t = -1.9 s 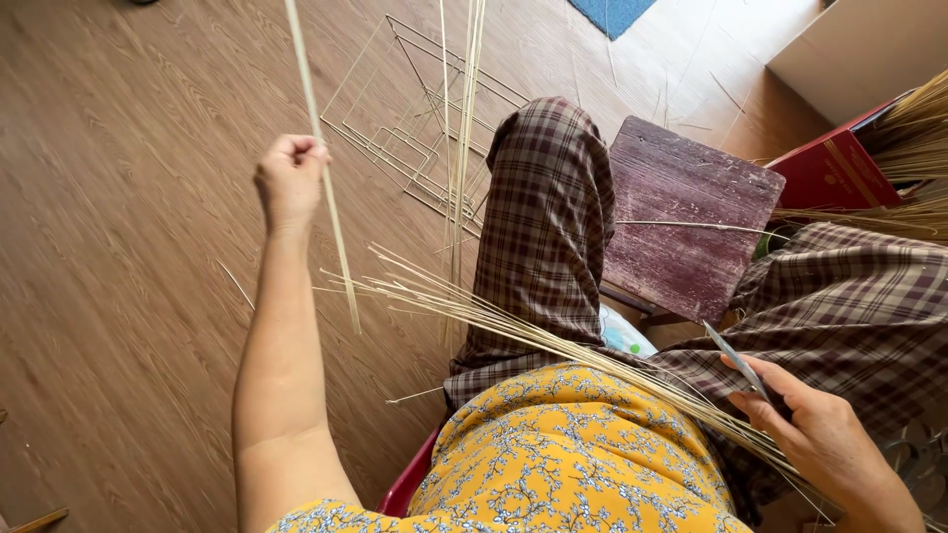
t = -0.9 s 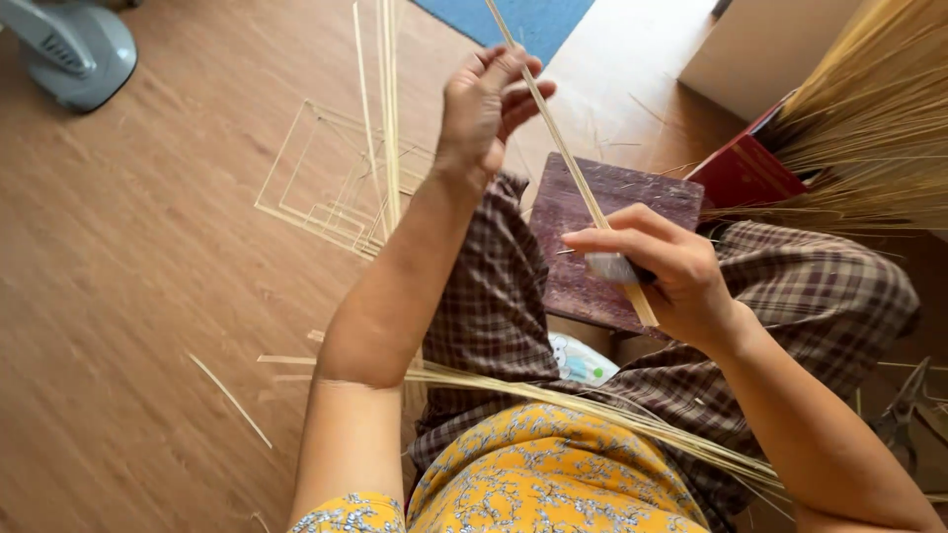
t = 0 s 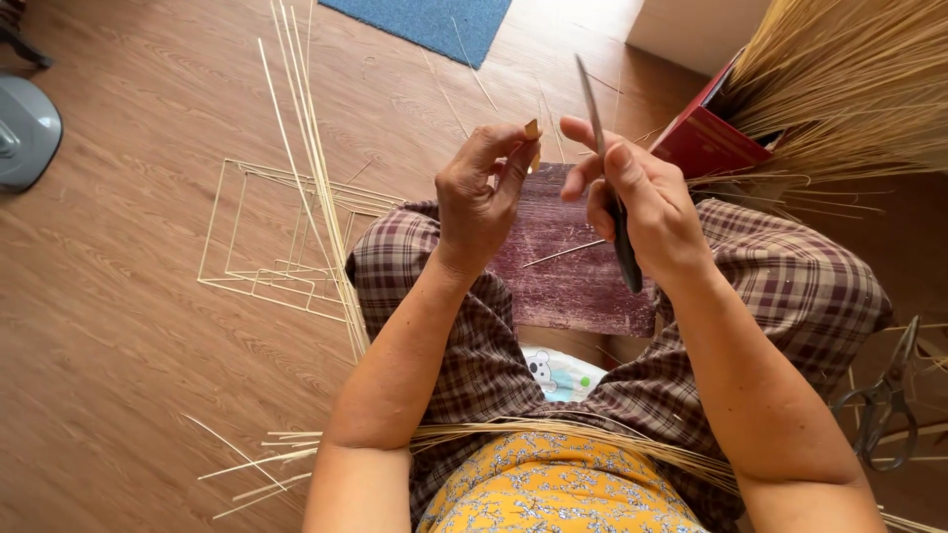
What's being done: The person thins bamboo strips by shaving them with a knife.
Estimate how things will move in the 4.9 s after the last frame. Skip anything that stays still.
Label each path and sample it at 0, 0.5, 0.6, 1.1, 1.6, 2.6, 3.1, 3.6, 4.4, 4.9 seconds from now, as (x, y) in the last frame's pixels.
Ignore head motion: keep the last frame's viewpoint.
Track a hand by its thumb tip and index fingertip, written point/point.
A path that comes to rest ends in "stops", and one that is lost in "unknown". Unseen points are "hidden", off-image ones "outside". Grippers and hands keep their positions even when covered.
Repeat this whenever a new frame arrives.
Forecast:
knife with dark handle: (609, 178) (576, 208) (576, 208) (574, 200) (576, 204) (586, 200) (619, 189) (651, 188) (571, 131) (570, 140)
thin bamboo strip: (533, 141) (537, 146) (537, 146) (545, 148) (547, 139) (515, 160) (257, 190) (342, 142) (484, 62) (511, 96)
left hand: (533, 144)/(535, 132) (537, 152)/(536, 129) (536, 152)/(537, 131) (540, 154)/(543, 129) (541, 153)/(549, 143) (475, 175)/(488, 165) outside unknown
right hand: (615, 153)/(570, 126) (573, 184)/(550, 120) (571, 183)/(548, 127) (574, 173)/(551, 141) (568, 176)/(548, 141) (561, 168)/(550, 140) (599, 156)/(594, 135) (637, 143)/(645, 123) (536, 113)/(528, 116) (536, 125)/(529, 134)

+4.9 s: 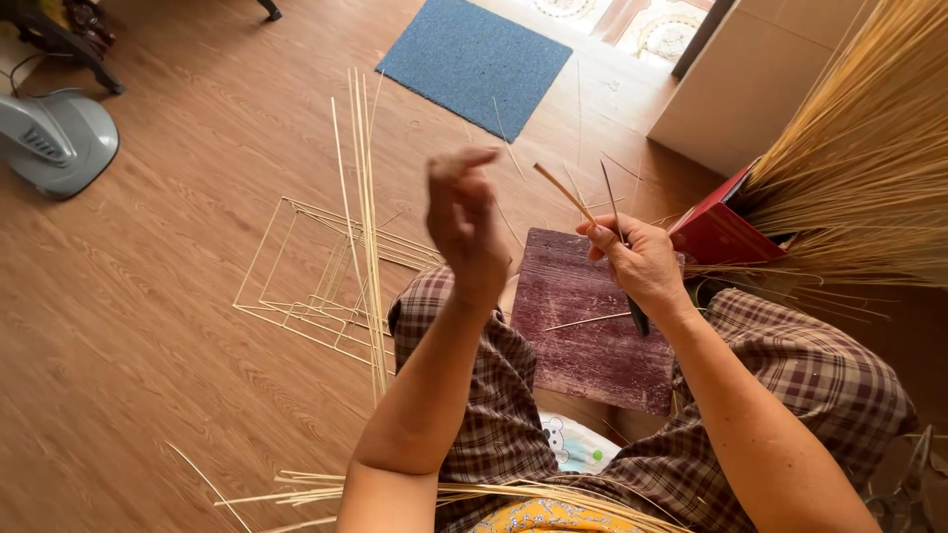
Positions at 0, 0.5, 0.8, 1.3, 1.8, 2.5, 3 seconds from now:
knife with dark handle: (622, 246) (643, 244) (637, 265) (634, 266) (638, 268) (656, 263) (636, 264)
thin bamboo strip: (570, 198) (570, 209) (571, 234) (573, 241) (601, 262) (606, 241) (592, 243)
left hand: (470, 174)/(485, 160) (595, 189)/(595, 169) (607, 200)/(607, 185) (608, 207)/(610, 191) (612, 210)/(618, 189) (620, 220)/(628, 201) (633, 203)/(639, 187)
right hand: (593, 228)/(582, 232) (654, 229)/(617, 189) (647, 264)/(626, 189) (640, 262)/(615, 196) (639, 255)/(621, 204) (664, 244)/(643, 197) (628, 233)/(614, 197)

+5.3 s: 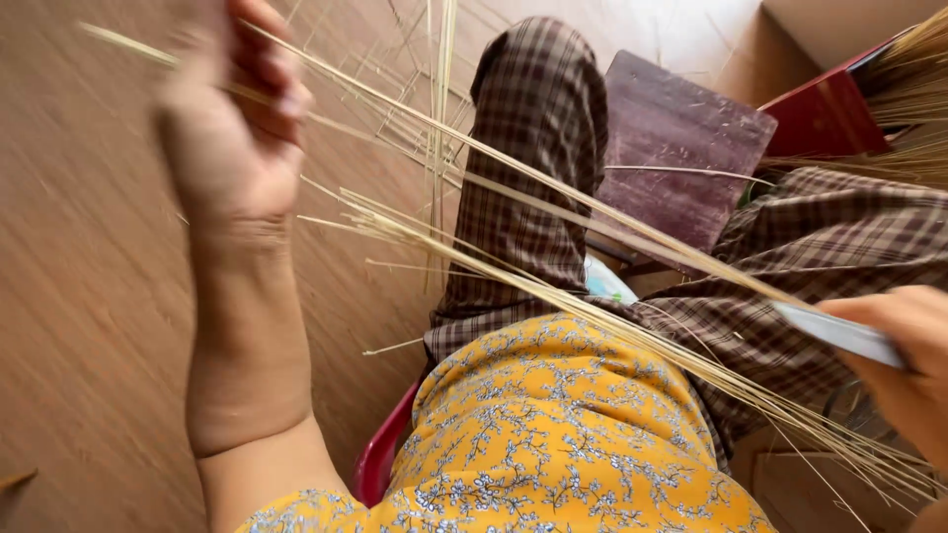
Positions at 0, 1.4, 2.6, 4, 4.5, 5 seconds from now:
knife with dark handle: (852, 338) (758, 346) (813, 322) (690, 146) (741, 114) (841, 51)
thin bamboo strip: hidden hidden (164, 8) (777, 32) outside outside
left hand: outside/(237, 29) (445, 77)/(440, 92) (187, 62)/(198, 54) (801, 2)/outside outside (796, 3)/outside
right hand: (813, 319)/(819, 301) (731, 357)/(732, 321) (782, 333)/(783, 294) (679, 89)/(660, 117) (705, 74)/(705, 62) (894, 17)/outside

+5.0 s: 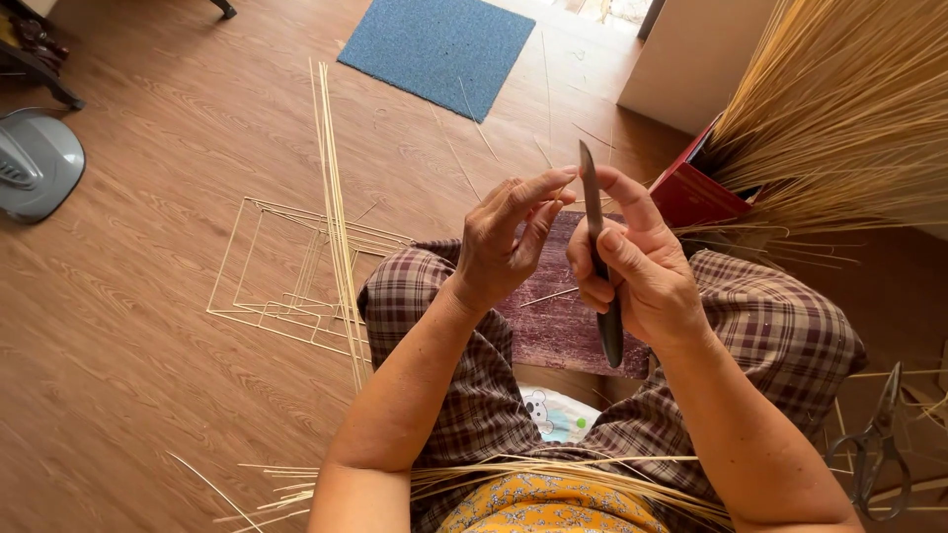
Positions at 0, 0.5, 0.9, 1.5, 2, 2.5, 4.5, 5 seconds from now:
knife with dark handle: (598, 252) (592, 255) (591, 258) (591, 257) (591, 261) (594, 258) (630, 234) (499, 273)
right hand: (617, 230)/(595, 168) (603, 237)/(580, 181) (603, 234)/(580, 183) (598, 227)/(576, 179) (600, 231)/(569, 187) (599, 226)/(576, 186) (609, 192)/(607, 171) (447, 309)/(479, 180)

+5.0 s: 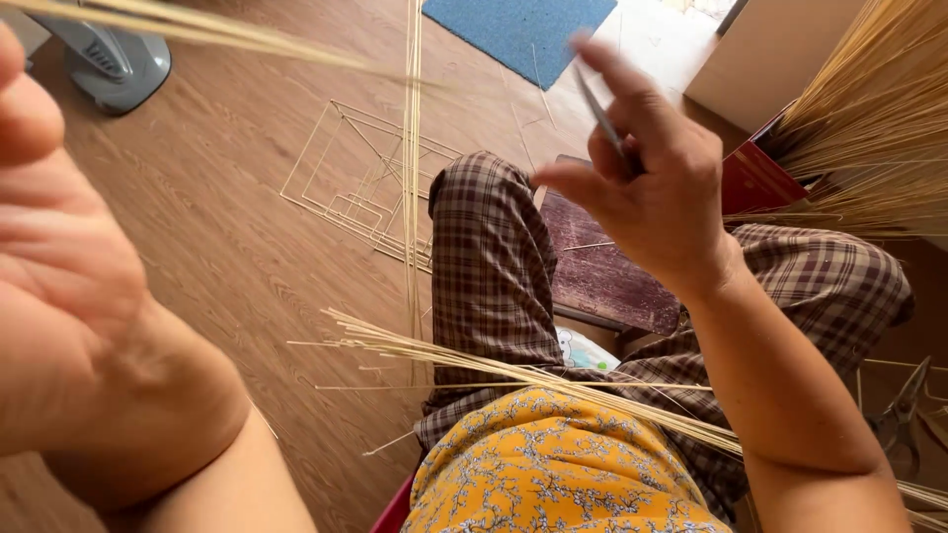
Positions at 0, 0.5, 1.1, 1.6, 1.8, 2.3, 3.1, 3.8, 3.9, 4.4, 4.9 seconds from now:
knife with dark handle: (610, 133) (853, 312) (714, 407) (701, 396) (702, 395) (712, 387) (710, 239) (695, 399) (754, 424) (868, 436) (919, 131)
thin bamboo strip: hidden (462, 260) hidden hidden hidden hidden (678, 346) (774, 413) (661, 393) hidden hidden
thin bamboo strip: hidden hidden hidden (418, 135) (410, 139) (305, 150) (570, 100) (601, 126) (648, 141) (649, 119) (768, 79)
right hand: (555, 162)/(612, 42) (767, 358)/(759, 336) (673, 405)/(650, 378) (677, 404)/(667, 364) (676, 403)/(668, 366) (682, 392)/(680, 353) (676, 223)/(658, 194) (660, 410)/(651, 401) (715, 426)/(694, 407) (822, 423)/(814, 391) (904, 88)/(865, 86)

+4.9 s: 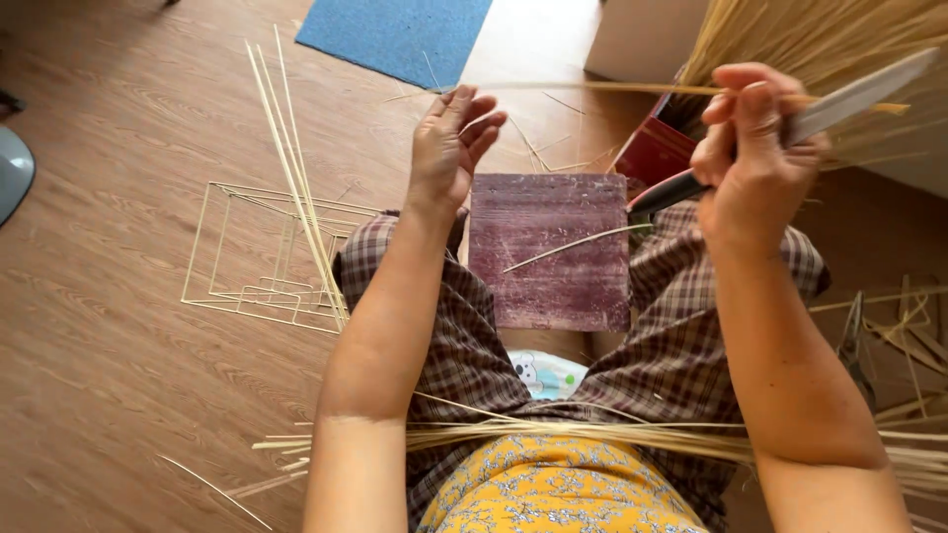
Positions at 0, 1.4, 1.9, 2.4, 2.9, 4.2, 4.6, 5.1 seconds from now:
knife with dark handle: (785, 133) hidden (578, 200) (574, 203) (573, 200) (587, 216) (602, 191) (587, 191)
thin bamboo strip: (637, 87) (539, 140) (539, 135) (536, 139) (538, 133) (556, 119) (530, 124) (476, 194)
left hand: (464, 91)/(473, 95) (534, 143)/(530, 139) (540, 141)/(537, 116) (538, 147)/(541, 120) (537, 142)/(539, 113) (537, 133)/(534, 106) (394, 201)/(399, 192) (228, 410)/(232, 403)
right hand: (762, 94)/(728, 89) (573, 171)/(555, 125) (578, 165)/(555, 111) (573, 167)/(544, 126) (568, 160)/(543, 125) (551, 160)/(539, 128) (573, 138)/(563, 114) (561, 146)/(555, 122)

